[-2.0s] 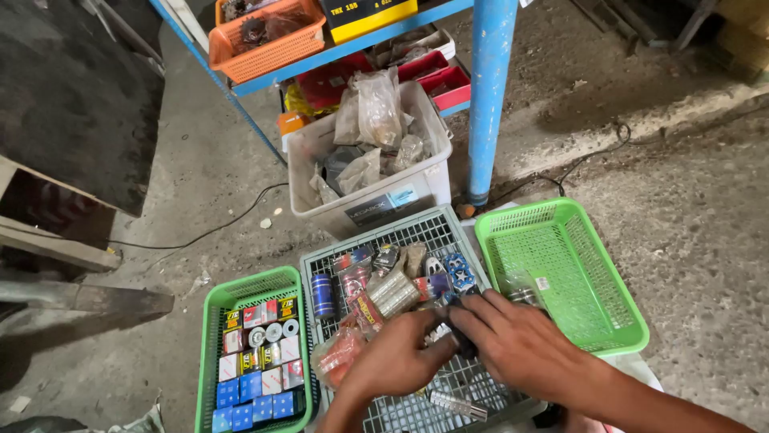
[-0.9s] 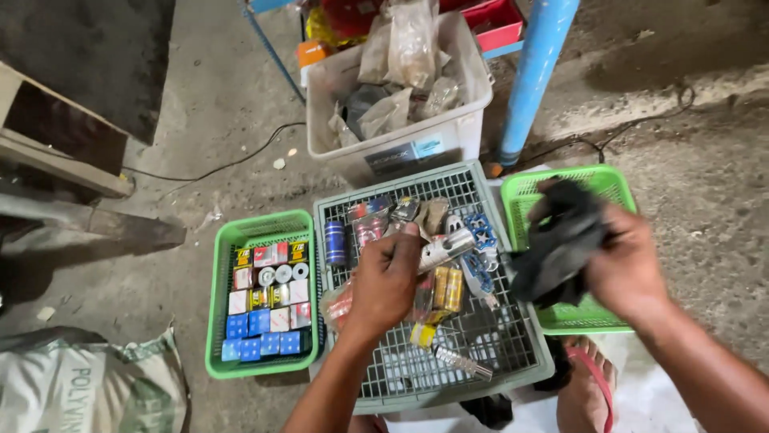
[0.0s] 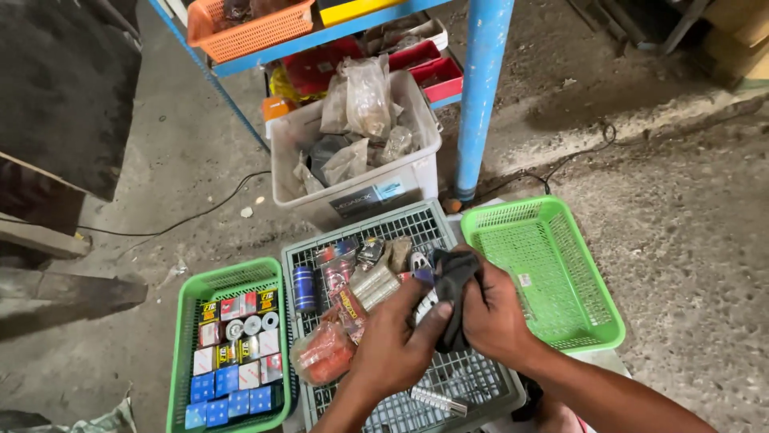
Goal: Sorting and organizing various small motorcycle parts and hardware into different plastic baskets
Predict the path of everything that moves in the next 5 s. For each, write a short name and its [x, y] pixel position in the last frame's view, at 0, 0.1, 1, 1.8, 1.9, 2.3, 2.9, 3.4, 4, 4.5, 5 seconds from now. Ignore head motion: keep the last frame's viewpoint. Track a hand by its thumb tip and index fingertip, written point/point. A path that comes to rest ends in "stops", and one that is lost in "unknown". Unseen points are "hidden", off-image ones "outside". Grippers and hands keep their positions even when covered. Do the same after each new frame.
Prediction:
black cloth: [454, 292] [453, 291] [521, 311] [522, 338] [519, 340] [527, 325] [477, 301] [480, 316] [481, 331] [484, 342] [489, 332]
silver metal tube: [425, 306] [423, 305] hidden hidden hidden [435, 323] [443, 310] [435, 309] [447, 310] [455, 319] [453, 315]
silver metal tube: [439, 401] [439, 401] hidden [453, 387] [449, 378] [442, 328] hidden hidden hidden hidden hidden
clear bag of dark metal parts: [502, 297] [502, 297] [502, 297] [498, 297] [497, 295] [500, 328] stops
left hand: [439, 308]/[441, 284] [440, 307]/[442, 287] [425, 385]/[421, 381] [438, 400]/[439, 377] [436, 394]/[438, 374] [437, 340]/[437, 322] [448, 332]/[460, 296] [439, 326]/[442, 295] [433, 333]/[447, 303] [439, 341]/[452, 311] [441, 335]/[455, 303]
right hand: [459, 281]/[439, 266] [457, 280]/[439, 267] [522, 300]/[532, 281] [506, 325]/[520, 325] [504, 328]/[516, 326] [511, 303]/[514, 302] [475, 304]/[468, 271] [475, 313]/[464, 288] [470, 329]/[465, 314] [474, 341]/[470, 336] [494, 323]/[483, 317]

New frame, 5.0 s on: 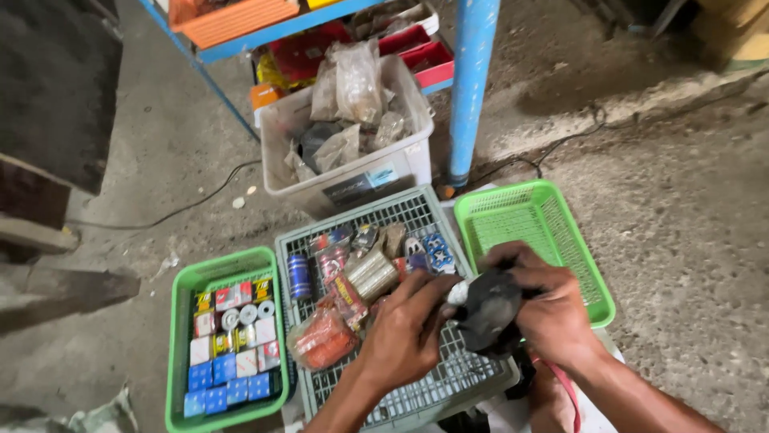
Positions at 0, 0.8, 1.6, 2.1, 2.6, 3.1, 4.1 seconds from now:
black cloth: [490, 310] [477, 271] [511, 301] [495, 321] [505, 290] [497, 272] [532, 285]
silver metal tube: [457, 292] [442, 297] hidden hidden hidden hidden [446, 253]
clear bag of dark metal parts: [497, 310] [497, 310] [497, 310] [486, 290] [493, 301] stops
left hand: [444, 312]/[459, 281] [450, 298]/[451, 266] [448, 292]/[441, 273] [435, 290]/[431, 277] [436, 290]/[432, 277] [495, 291]/[488, 279] [471, 275]/[464, 266]
right hand: [496, 302]/[484, 296] [488, 255]/[481, 260] [509, 289]/[509, 279] [493, 323]/[495, 297] [501, 280]/[511, 269] [528, 235]/[501, 223] [521, 264]/[526, 258]

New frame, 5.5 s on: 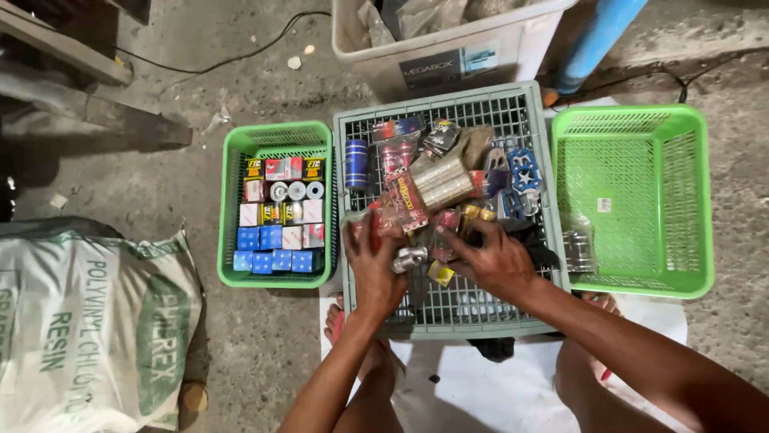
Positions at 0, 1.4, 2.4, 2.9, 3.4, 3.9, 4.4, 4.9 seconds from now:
black cloth: [531, 249] [598, 259] [645, 284] [673, 299] [616, 309] [581, 284] [496, 281] [452, 298]
shallow green plastic basket: [631, 200] [631, 200] [537, 248] [496, 269] [463, 287] [450, 318] stops
silver metal tube: [410, 255] [403, 233] [366, 205] [353, 267] [340, 306] [364, 390] [405, 313] [408, 316]
silver metal tube: [411, 262] [402, 242] [368, 213] [363, 275] [356, 306] [388, 370] [417, 309] [417, 319]
left hand: [400, 271]/[404, 244] [394, 248]/[391, 213] [364, 219]/[358, 196] [371, 281]/[366, 243] [374, 304]/[369, 257] [413, 314]/[416, 284] [419, 304]/[411, 286] [411, 294]/[410, 281]
right hand: [449, 259]/[440, 231] [587, 250]/[613, 225] unknown

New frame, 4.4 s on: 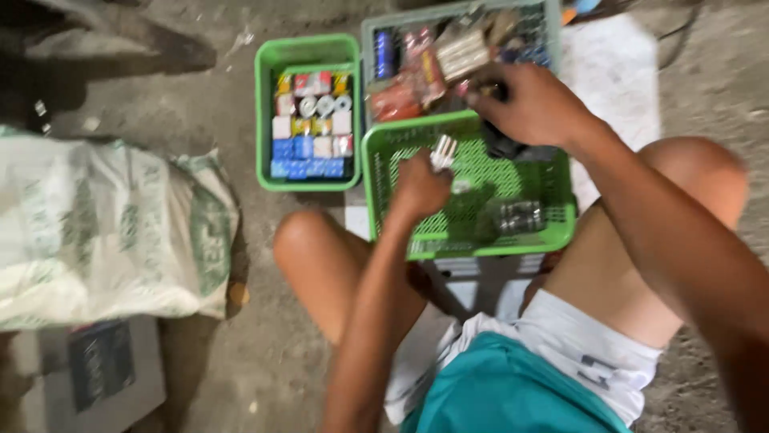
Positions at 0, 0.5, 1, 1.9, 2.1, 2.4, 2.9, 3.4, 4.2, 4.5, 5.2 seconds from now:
black cloth: [511, 135] [469, 184] [447, 199] [517, 108] [529, 43] [548, 21] [520, 85] outside [511, 16] [526, 29] outside
silver metal tube: [440, 152] [436, 178] [408, 196] hidden hidden hidden hidden [406, 234] hidden hidden hidden
silver metal tube: [448, 154] [443, 183] [413, 200] hidden hidden hidden hidden [415, 231] stops
packet of silver parts with red header card: [454, 58] [454, 58] [454, 58] [454, 58] [454, 58] [454, 58] [451, 57] [466, 37] [478, 95] [500, 119] [491, 103]
left hand: [443, 176]/[436, 167] [434, 180]/[432, 175] [380, 191]/[370, 178] [418, 193]/[411, 189] [425, 195]/[410, 192] [428, 114]/[424, 105] [437, 79]/[420, 88] [440, 42]/[432, 48] [476, 122]/[469, 86] [500, 148]/[493, 122] [494, 142]/[482, 113]
right hand: [477, 102]/[473, 90] [430, 169]/[432, 163] [416, 183]/[419, 172] [472, 89]/[489, 95] [537, 45]/[549, 42] [543, 14]/outside [496, 93]/[495, 57] outside outside [502, 92]/[506, 8] outside

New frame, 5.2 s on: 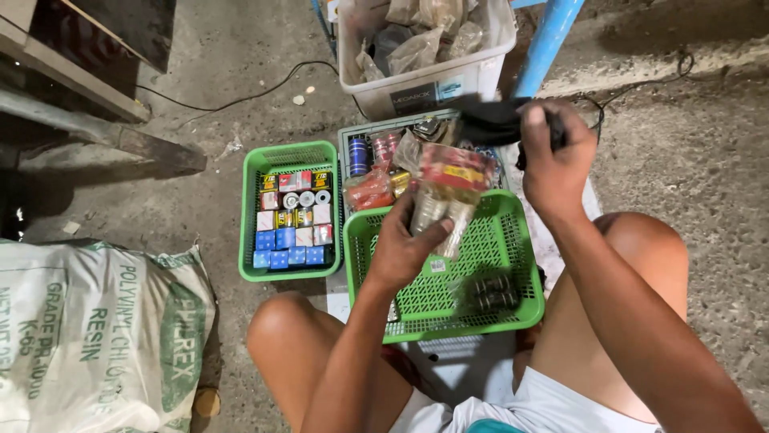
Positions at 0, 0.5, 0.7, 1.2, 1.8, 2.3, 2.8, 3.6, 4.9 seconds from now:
black cloth: [502, 123] [400, 190] [398, 174] [472, 132] [402, 166] [407, 180] [414, 177] [404, 190] [405, 180]
packet of silver parts with red header card: [447, 198] [405, 168] [409, 176] [419, 196] [391, 205] [376, 193] [383, 172] [357, 171] [403, 175]
left hand: [456, 227]/[444, 203] [371, 193]/[396, 191] [398, 195]/[411, 190] [392, 192]/[397, 180] [357, 182]/[408, 161] [349, 161]/[401, 155] [380, 177]/[410, 167] [334, 173]/[380, 156] [355, 184]/[410, 159]
right hand: [528, 115]/[524, 116] [406, 242]/[402, 212] [413, 220]/[400, 182] [495, 118]/[490, 119] [410, 221]/[400, 182] [403, 228]/[401, 198] [404, 227]/[407, 196] [412, 230]/[405, 216] [408, 211]/[392, 190]

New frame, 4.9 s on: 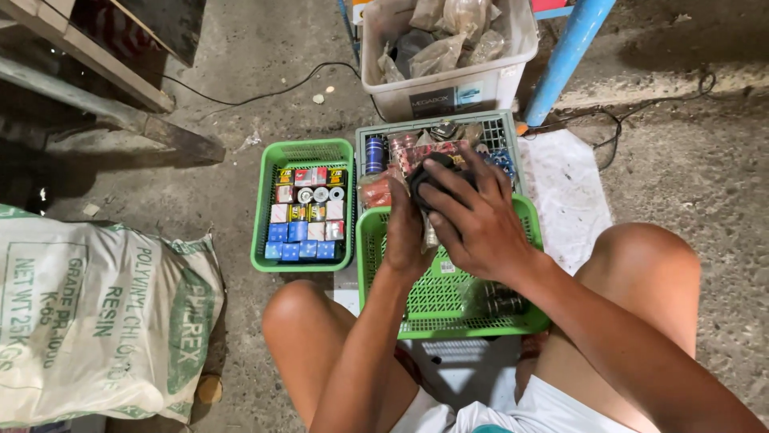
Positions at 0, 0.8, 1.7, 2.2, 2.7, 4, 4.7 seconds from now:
black cloth: [433, 180] [458, 163] [526, 145] [522, 144] [524, 144] [522, 145] [528, 137]
packet of silver parts with red header card: [433, 174] [434, 189] [473, 246] [493, 256] [491, 258] [493, 255] [510, 242]
left hand: [382, 181]/[437, 162] [435, 188]/[433, 176] [458, 248]/[453, 248] [480, 275]/[470, 278] [466, 267]/[463, 274] [473, 271]/[465, 260] [504, 222]/[513, 201]
right hand: [433, 211]/[419, 189] [489, 152]/[480, 134] [560, 124]/[550, 113] [553, 126]/[543, 116] [553, 126]/[543, 117] [551, 126]/[538, 118] [556, 123]/[545, 111]

